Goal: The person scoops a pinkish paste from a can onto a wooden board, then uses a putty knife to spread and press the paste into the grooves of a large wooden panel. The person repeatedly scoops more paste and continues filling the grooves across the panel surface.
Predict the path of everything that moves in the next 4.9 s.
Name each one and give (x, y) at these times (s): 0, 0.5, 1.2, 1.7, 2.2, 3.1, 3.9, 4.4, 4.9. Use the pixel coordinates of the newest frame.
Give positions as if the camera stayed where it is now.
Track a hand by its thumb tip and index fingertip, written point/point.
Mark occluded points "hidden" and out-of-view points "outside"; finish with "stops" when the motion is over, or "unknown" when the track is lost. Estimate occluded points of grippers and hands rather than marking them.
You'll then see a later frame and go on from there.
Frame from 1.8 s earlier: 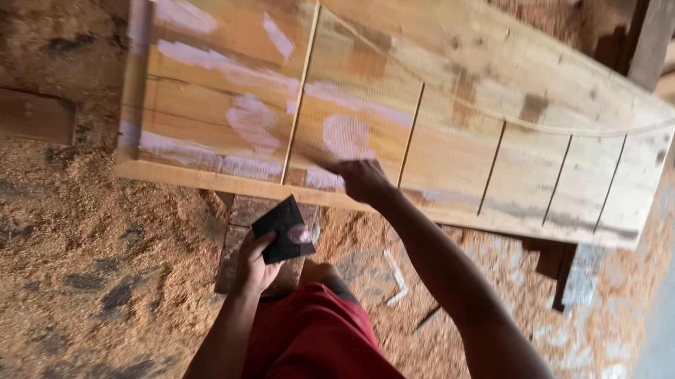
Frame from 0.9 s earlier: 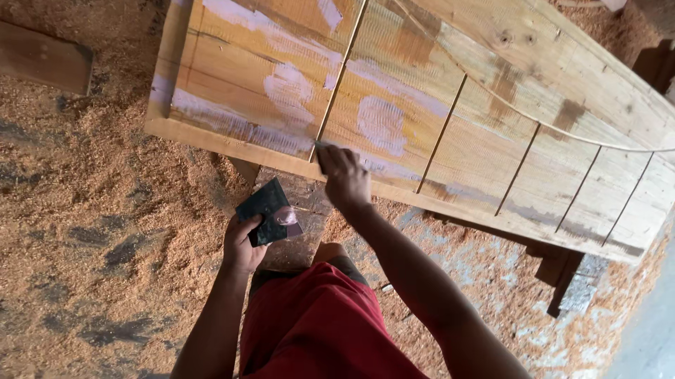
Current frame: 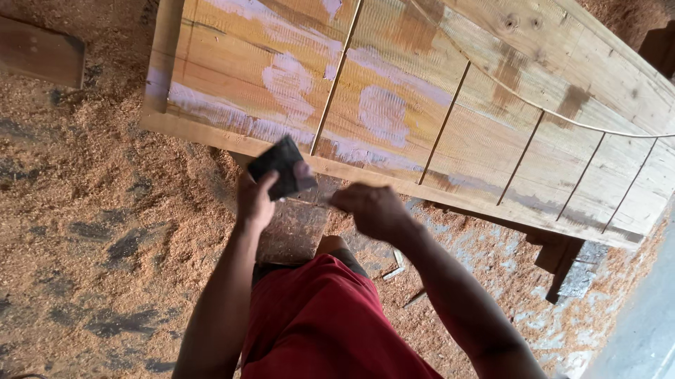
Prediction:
dark square plate with pink putty blob: (282, 168) (264, 191) (293, 205) (322, 216) (340, 240) (301, 245) (381, 208) (356, 187) (364, 214)
flat dark putty scraper: (333, 200) (319, 167) (370, 174) (417, 181) (396, 185) (376, 203) (434, 238) (436, 208) (439, 198)
left hand: (276, 176)/(274, 164) (259, 196)/(257, 182) (286, 207)/(288, 193) (317, 221)/(320, 208) (333, 245)/(336, 231) (292, 249)/(298, 234) (377, 208)/(378, 207) (354, 194)/(354, 183) (357, 217)/(359, 209)
right hand: (351, 196)/(326, 197) (332, 169)/(317, 156) (379, 176)/(363, 163) (417, 185)/(412, 177) (390, 203)/(395, 183) (376, 210)/(369, 194) (448, 238)/(428, 230) (442, 210)/(423, 204) (436, 199)/(428, 190)

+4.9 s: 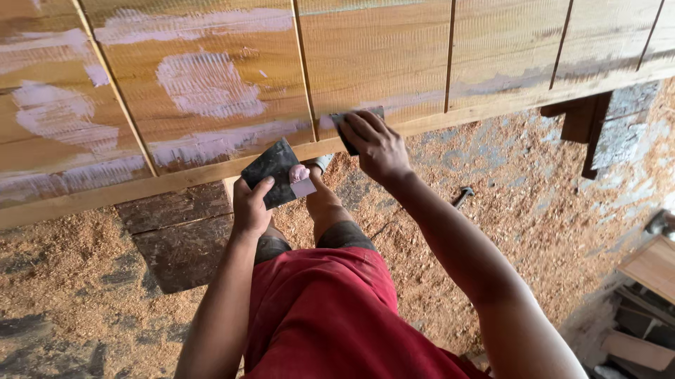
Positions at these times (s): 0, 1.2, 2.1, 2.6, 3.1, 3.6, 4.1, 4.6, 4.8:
dark square plate with pink putty blob: (277, 174) (301, 183) (313, 150) (342, 123) (299, 119) (310, 144) (309, 155) (321, 158) (318, 159)
flat dark putty scraper: (356, 128) (383, 139) (379, 127) (375, 153) (381, 109) (401, 100) (414, 114) (419, 90) (411, 125)
left hand: (268, 181)/(271, 169) (293, 187)/(300, 177) (307, 155)/(313, 147) (337, 123)/(341, 121) (293, 124)/(297, 117) (302, 149)/(307, 139) (302, 158)/(308, 151) (313, 163)/(319, 158) (312, 163)/(317, 159)
right hand: (353, 132)/(340, 123) (383, 139)/(375, 132) (386, 134)/(373, 122) (388, 154)/(366, 144) (386, 106)/(368, 97) (401, 111)/(388, 97) (415, 110)/(416, 102) (427, 101)/(413, 91) (412, 134)/(398, 119)

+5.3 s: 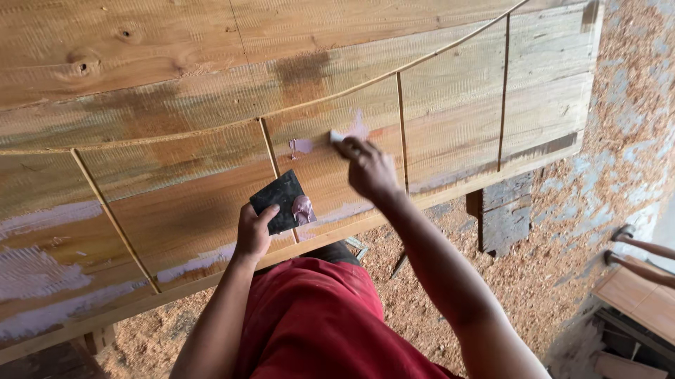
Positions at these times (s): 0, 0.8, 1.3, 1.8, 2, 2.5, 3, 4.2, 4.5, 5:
dark square plate with pink putty blob: (282, 202) (278, 201) (273, 198) (280, 205) (285, 200) (286, 206) (271, 206) (203, 228) (203, 222) (203, 253)
flat dark putty scraper: (342, 143) (317, 149) (331, 161) (361, 133) (360, 143) (366, 123) (308, 131) (233, 243) (247, 251) (252, 211)
left hand: (277, 207)/(283, 201) (272, 207)/(275, 196) (267, 205)/(271, 194) (273, 206)/(279, 197) (279, 206)/(284, 197) (280, 212)/(283, 202) (267, 213)/(269, 201) (198, 231)/(205, 231) (195, 226)/(199, 223) (199, 261)/(202, 253)
right hand: (359, 151)/(335, 142) (333, 155)/(308, 147) (337, 158)/(318, 151) (370, 137)/(351, 132) (370, 139)/(353, 134) (367, 128)/(360, 123) (320, 143)/(314, 136) (251, 231)/(218, 243) (260, 237)/(233, 251) (268, 205)/(249, 204)

